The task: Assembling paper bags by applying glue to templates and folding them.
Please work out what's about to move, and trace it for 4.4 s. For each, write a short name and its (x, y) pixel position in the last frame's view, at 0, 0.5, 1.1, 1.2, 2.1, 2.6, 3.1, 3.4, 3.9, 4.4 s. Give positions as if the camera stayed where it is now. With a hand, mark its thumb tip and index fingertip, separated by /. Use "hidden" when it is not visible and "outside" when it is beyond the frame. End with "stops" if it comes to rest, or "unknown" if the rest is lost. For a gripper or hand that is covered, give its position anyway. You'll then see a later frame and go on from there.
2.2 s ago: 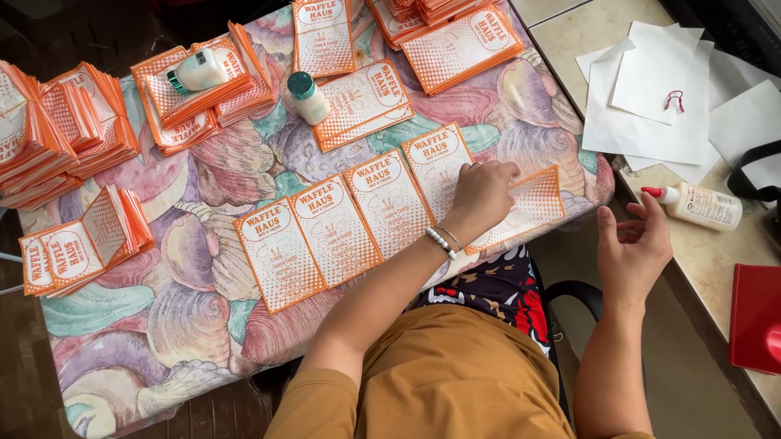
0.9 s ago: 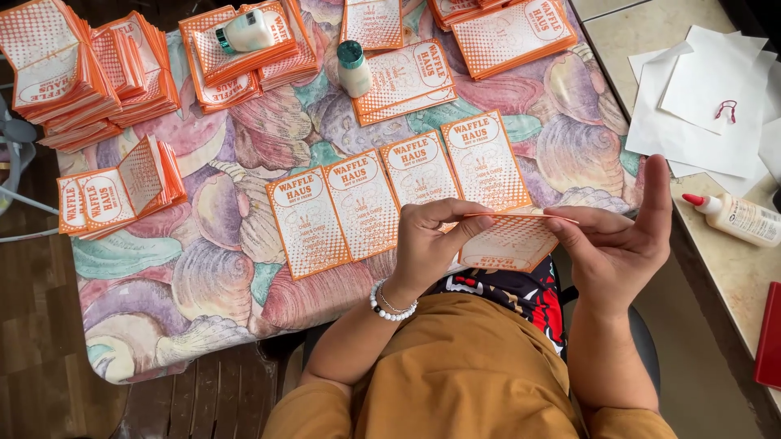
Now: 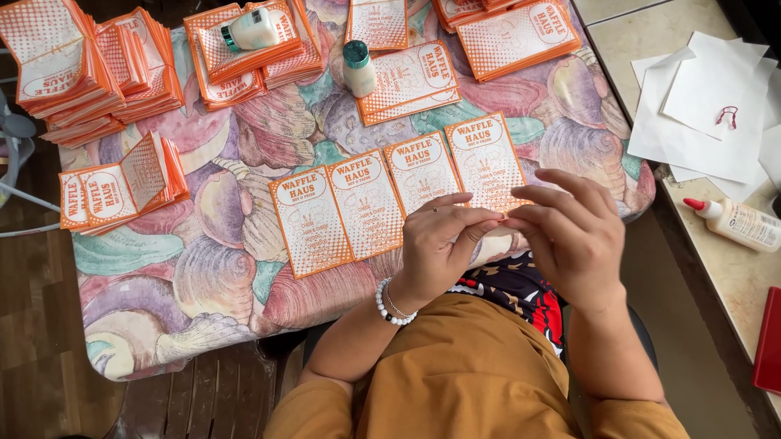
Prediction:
orange and white Waffle Haus paper bag: hidden hidden hidden (527, 210) (548, 186) (563, 190) (561, 189) hidden hidden (495, 214)
left hand: (489, 220)/(493, 215) (476, 208)/(477, 202) (493, 205)/(492, 204) (477, 197)/(473, 194) (464, 199)/(469, 196) (462, 201)/(466, 197) (463, 200)/(467, 198) (465, 202)/(470, 197) (471, 204)/(475, 202) (458, 196)/(462, 197)
right hand: (514, 214)/(520, 214) (533, 221)/(582, 168) (561, 232)/(599, 173) (579, 223)/(625, 170) (611, 207)/(680, 172) (609, 210)/(684, 173) (608, 211)/(682, 173) (610, 197)/(655, 169) (554, 200)/(563, 206) (644, 198)/(637, 200)

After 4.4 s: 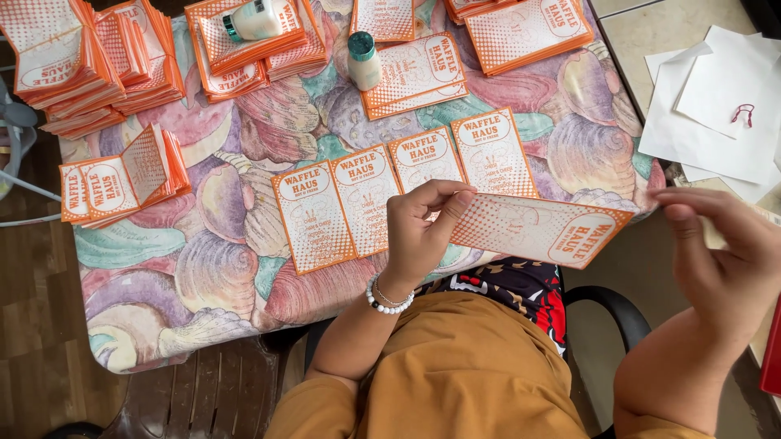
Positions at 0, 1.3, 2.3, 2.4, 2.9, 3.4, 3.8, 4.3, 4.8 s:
orange and white Waffle Haus paper bag: (537, 229) (580, 133) (570, 106) stops
orange and white Waffle Haus paper bag: (494, 159) (491, 155) (516, 162) (521, 161) (549, 161) (537, 168) (535, 164) (538, 166) (545, 163)
white glue bottle with red nozzle: (769, 214) (769, 214) (769, 214) (769, 214) (769, 214) (769, 214) (754, 208) (758, 200) (673, 195)
left hand: (468, 194)/(472, 194) (511, 224)/(511, 192) (517, 201)/(528, 176) (527, 209)/(534, 189) (479, 194)/(464, 159) (518, 196)/(546, 179) (523, 201)/(543, 181) (526, 203)/(545, 180) (515, 209)/(534, 193)
right hand: (663, 199)/(654, 200) (604, 126)/(620, 83) (562, 182)/(549, 170) (566, 176)/(545, 166) (595, 175)/(612, 135) (696, 188)/(729, 183) (705, 237)/(745, 207) (761, 222)/outside outside

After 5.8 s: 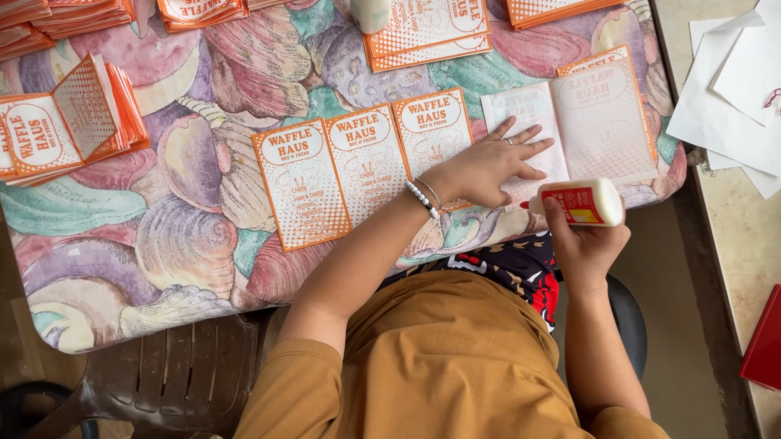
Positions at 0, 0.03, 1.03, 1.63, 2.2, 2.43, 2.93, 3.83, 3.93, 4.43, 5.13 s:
white glue bottle with red nozzle: (580, 204) (579, 204) (568, 200) (555, 204) (550, 202) (591, 193) (607, 191) (614, 190) (633, 187) (639, 187) (736, 196)
left hand: (508, 203)/(545, 179) (508, 203)/(546, 178) (508, 202)/(546, 178) (511, 200)/(546, 179) (509, 199)/(546, 178) (505, 199)/(546, 179) (503, 196)/(545, 179) (502, 197)/(546, 177) (502, 195)/(546, 177) (502, 195)/(546, 177) (522, 191)/(546, 180)
right hand: (549, 208)/(581, 194) (550, 208)/(580, 196) (556, 194)/(564, 206) (547, 199)/(558, 212) (547, 199)/(555, 210) (589, 185)/(597, 201) (603, 184)/(617, 186) (607, 185)/(614, 199) (625, 184)/(641, 192) (627, 185)/(645, 189) (695, 200)/(718, 209)

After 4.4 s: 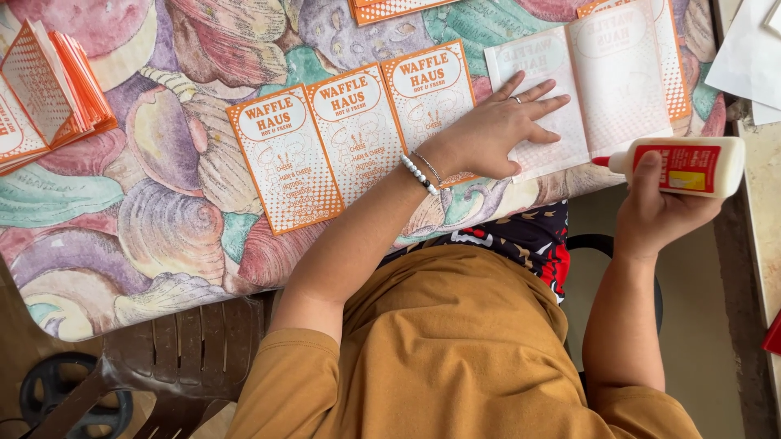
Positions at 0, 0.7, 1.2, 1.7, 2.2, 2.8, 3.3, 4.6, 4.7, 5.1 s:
orange and white Waffle Haus paper bag: (578, 89) (577, 92) (570, 103) (563, 89) (552, 89) stops
white glue bottle with red nozzle: (680, 165) (746, 181) (766, 200) (738, 186) (579, 180) (609, 178) (636, 171) (676, 162) (647, 170) (694, 152)
left hand: (510, 164)/(560, 141) (533, 158)/(560, 145) (576, 161)/(602, 129) (555, 160)/(570, 123) (510, 175)/(526, 143) stops
right hand: (655, 149)/(677, 153) (736, 164)/(761, 174) (753, 185)/(778, 199) (719, 170)/(741, 180) (553, 182)/(584, 173) (580, 167)/(588, 186) (609, 158)/(616, 173) (651, 148)/(663, 160) (627, 156)/(633, 173) (671, 138)/(692, 142)

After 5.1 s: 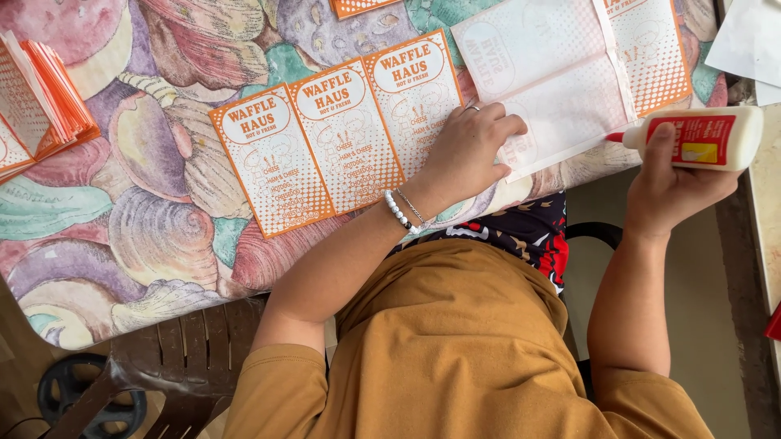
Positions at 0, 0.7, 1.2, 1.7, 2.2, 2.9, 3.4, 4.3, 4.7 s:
white glue bottle with red nozzle: (696, 138) (696, 138) (732, 129) (751, 120) (757, 140) (737, 129) (751, 127) outside (751, 151)
left hand: (506, 171)/(521, 136) (506, 171)/(521, 136) (507, 172)/(522, 135) (507, 172)/(523, 134) (507, 172)/(522, 136) (505, 172)/(521, 135) (506, 172)/(522, 135) (527, 81)/outside (513, 88)/(504, 2)
right hand: (671, 124)/(693, 127) (665, 126)/(691, 119) (699, 114)/(727, 111) (717, 108)/(733, 108) (723, 122)/(740, 120) (704, 116)/(712, 123) (711, 114)/(725, 114) outside (686, 139)/(753, 137)

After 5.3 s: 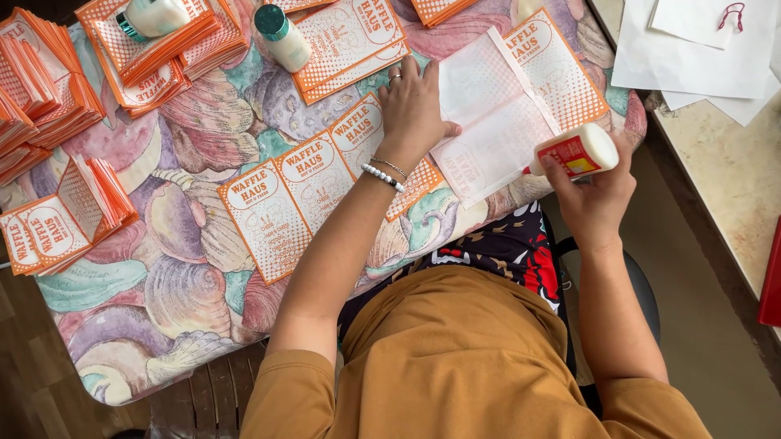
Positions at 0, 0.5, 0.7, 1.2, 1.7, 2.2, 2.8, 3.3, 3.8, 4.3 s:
orange and white Waffle Haus paper bag: (486, 116) (489, 117) (488, 114) (507, 148) (510, 146) (509, 215) (490, 240) (493, 249) (489, 246) (483, 247)
white glue bottle with red nozzle: (576, 152) (664, 148) (764, 162) (751, 165) stops
left hand: (461, 132)/(434, 76) (457, 123)/(430, 71) (457, 97)/(436, 80) (507, 146)/(490, 141) (485, 155)/(495, 119) (498, 246)/(484, 221) (457, 229)/(454, 212) (455, 235)/(455, 217) (448, 225)/(450, 217) (446, 220)/(447, 214)
right hand: (553, 157)/(605, 134) (639, 143)/(697, 128) (739, 142)/(775, 156) (761, 150)/(780, 195) (756, 163)/outside (560, 240)/(653, 131) (527, 215)/(619, 156) (532, 220)/(616, 160) (544, 208)/(630, 157) (559, 199)/(610, 143)

